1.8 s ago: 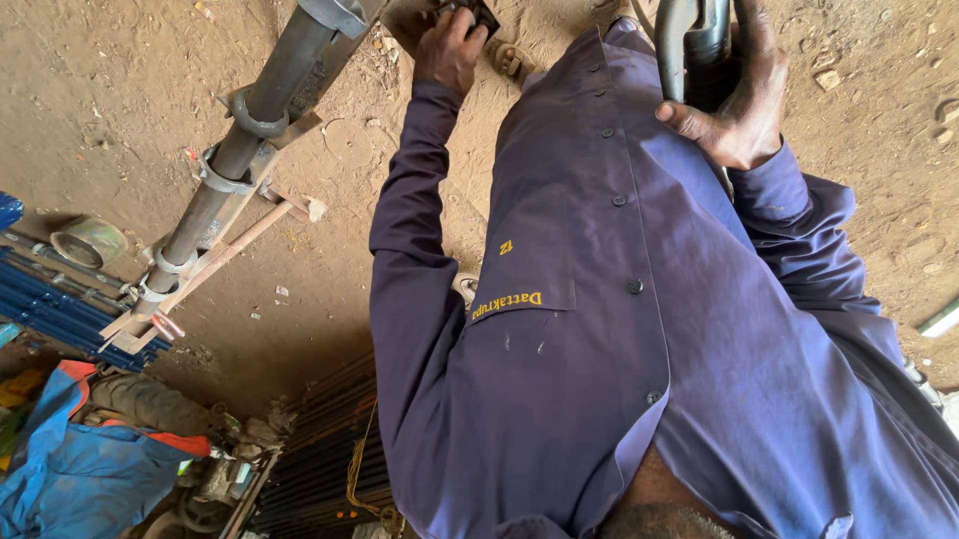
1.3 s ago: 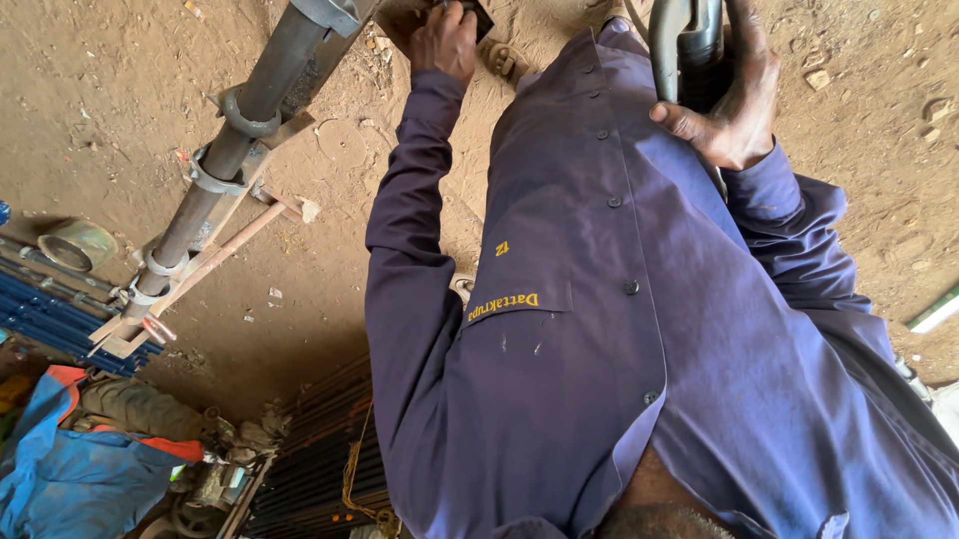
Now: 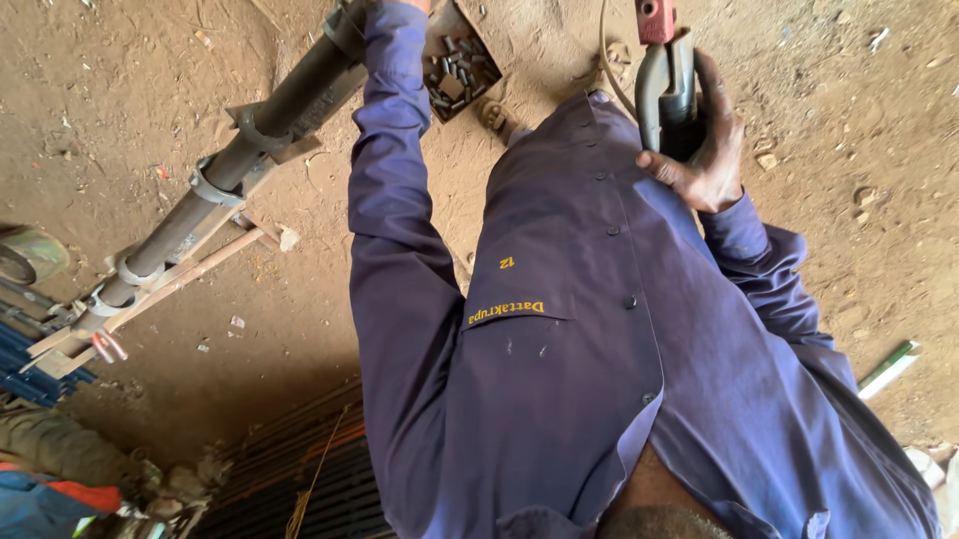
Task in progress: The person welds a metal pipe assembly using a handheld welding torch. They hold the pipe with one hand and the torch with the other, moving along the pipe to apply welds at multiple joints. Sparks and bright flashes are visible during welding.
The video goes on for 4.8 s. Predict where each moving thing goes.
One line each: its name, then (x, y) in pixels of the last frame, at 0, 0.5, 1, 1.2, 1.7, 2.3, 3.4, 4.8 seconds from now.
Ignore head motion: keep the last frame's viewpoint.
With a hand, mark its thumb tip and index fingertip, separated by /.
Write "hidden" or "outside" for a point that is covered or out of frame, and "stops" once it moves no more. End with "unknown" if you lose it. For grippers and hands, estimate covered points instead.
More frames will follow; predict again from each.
black welding electrode holder with red jaws: (668, 78) (664, 69) (622, 22) (610, 16) (607, 19) (607, 10) (741, 0) (568, 23)
right hand: (636, 158)/(703, 57) (632, 151)/(702, 43) (600, 121)/outside (592, 112)/outside (592, 107)/outside (593, 94)/outside (722, 74)/outside (543, 87)/(598, 42)

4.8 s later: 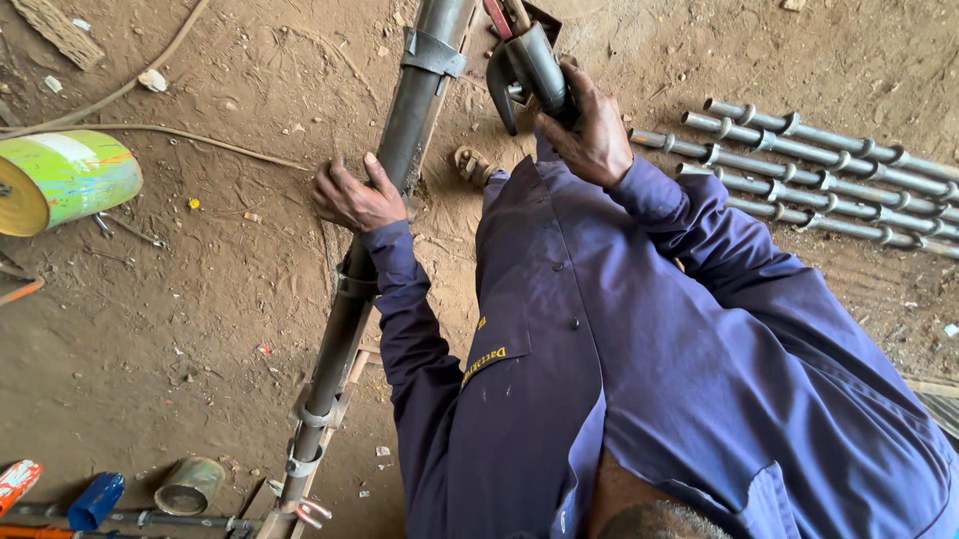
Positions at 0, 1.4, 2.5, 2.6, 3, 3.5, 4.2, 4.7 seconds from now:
left hand: (368, 153)/(342, 156) (382, 151)/(355, 157) (387, 149)/(357, 152) stops

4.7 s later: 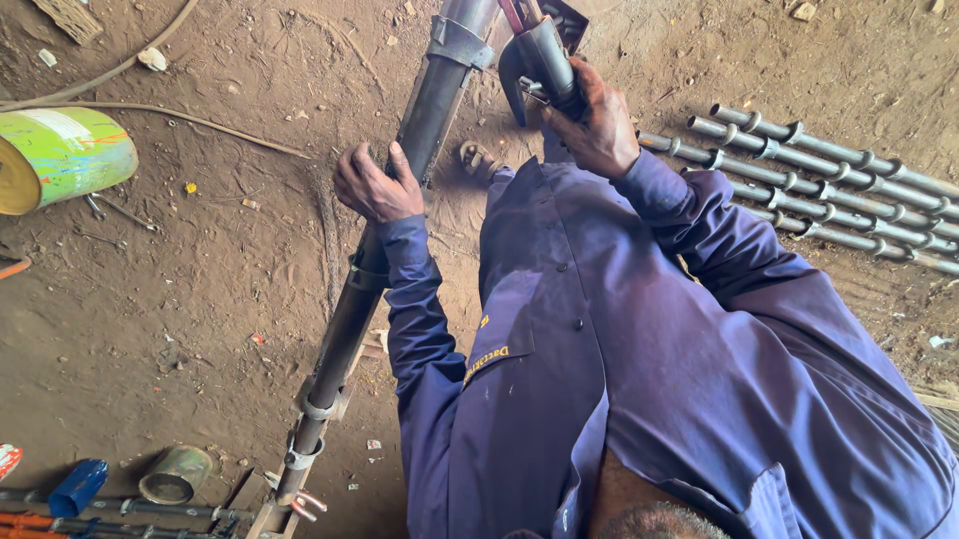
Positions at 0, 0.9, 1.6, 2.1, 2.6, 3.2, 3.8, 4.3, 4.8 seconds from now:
black welding electrode holder with red jaws: (541, 55) (539, 53) (621, 77) (631, 70) (664, 45) (573, 143) (519, 202) (511, 208) (507, 211)
left hand: (395, 140)/(366, 144) (392, 139)/(366, 143) (425, 162)/(370, 127) (457, 36)/(417, 19) unknown
right hand: (549, 113)/(567, 58) (547, 108)/(566, 55) (606, 129)/(624, 91) (630, 125)/(646, 80) (686, 77)/(665, 66) (605, 200)/(583, 138) (540, 263)/(539, 198) (530, 269)/(531, 205) (527, 269)/(527, 207)

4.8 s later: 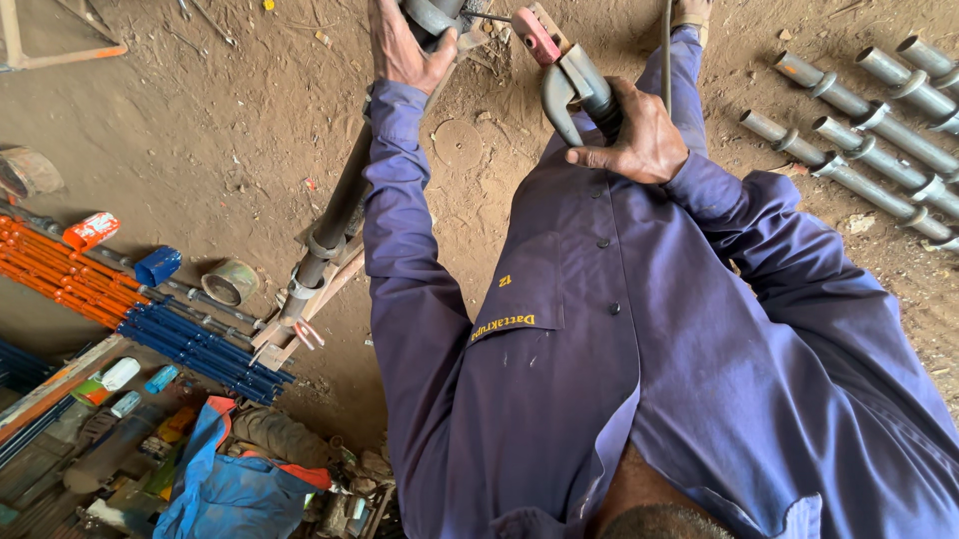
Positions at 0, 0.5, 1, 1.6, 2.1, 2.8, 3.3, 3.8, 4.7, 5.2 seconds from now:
black welding electrode holder with red jaws: (574, 78) (568, 80) (564, 79) (570, 69) outside hidden hidden hidden outside outside
left hand: (449, 29)/outside (450, 31)/outside (439, 42)/outside (442, 21)/outside (453, 47)/outside (427, 136)/(372, 106) (431, 148)/(380, 123) (438, 154)/(389, 129) (429, 159)/(382, 133) (428, 157)/(382, 131)
right hand: (574, 159)/(601, 82) (566, 161)/(590, 87) (563, 163)/(586, 95) (569, 158)/(589, 75) (685, 37)/outside unknown

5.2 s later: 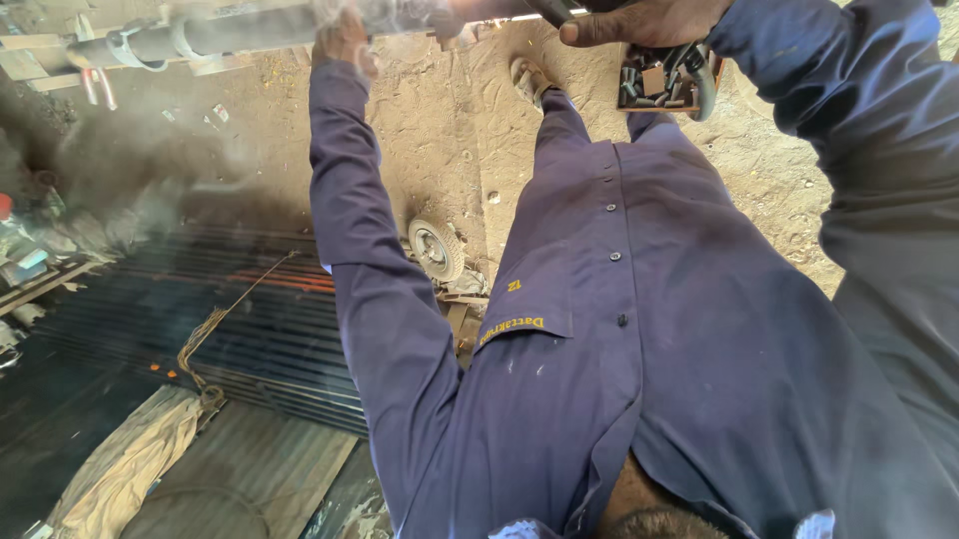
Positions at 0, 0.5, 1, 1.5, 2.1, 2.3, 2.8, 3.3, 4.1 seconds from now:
black welding electrode holder with red jaws: (569, 7) (600, 10) (582, 66) (547, 86) (546, 74) (541, 68) (519, 52) (522, 61) (527, 50)
left hand: (368, 49)/outside (364, 18)/outside outside outside outside outside outside outside outside
right hand: (564, 37)/(586, 33) (584, 84)/outside (542, 141)/(619, 54) (502, 143)/(582, 80) (502, 130)/(585, 65) (499, 127)/(566, 65) (486, 107)/(553, 37) (483, 114)/(555, 36) (491, 103)/(552, 30)

